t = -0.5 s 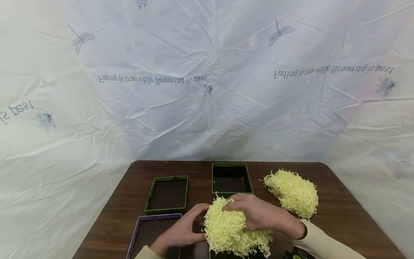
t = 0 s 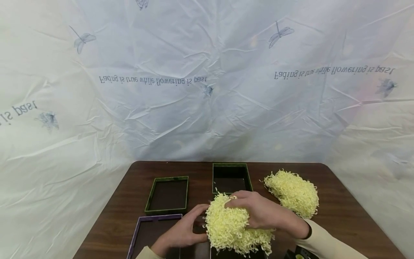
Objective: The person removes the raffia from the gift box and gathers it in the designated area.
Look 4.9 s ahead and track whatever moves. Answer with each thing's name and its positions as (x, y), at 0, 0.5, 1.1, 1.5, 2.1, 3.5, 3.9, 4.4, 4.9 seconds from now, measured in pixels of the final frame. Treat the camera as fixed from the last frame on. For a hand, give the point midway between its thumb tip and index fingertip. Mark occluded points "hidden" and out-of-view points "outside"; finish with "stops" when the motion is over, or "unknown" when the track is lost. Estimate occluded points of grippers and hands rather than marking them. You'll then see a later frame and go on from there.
bunch of yellow shredded raffia: (235, 226) (241, 221) (247, 217) (251, 214) (258, 213) (285, 219) (290, 220) (298, 225) (302, 230)
right hand: (236, 219) (243, 215) (251, 210) (256, 207) (264, 206) (294, 210) (299, 213) (307, 219) (311, 224)

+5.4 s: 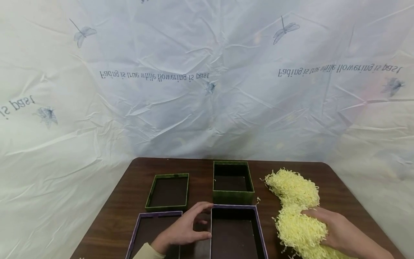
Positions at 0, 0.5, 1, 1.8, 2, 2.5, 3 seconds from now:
bunch of yellow shredded raffia: (305, 235) (305, 236) (303, 238) (301, 240) (300, 241) stops
right hand: (316, 231) (316, 234) (313, 239) (308, 244) (306, 245) stops

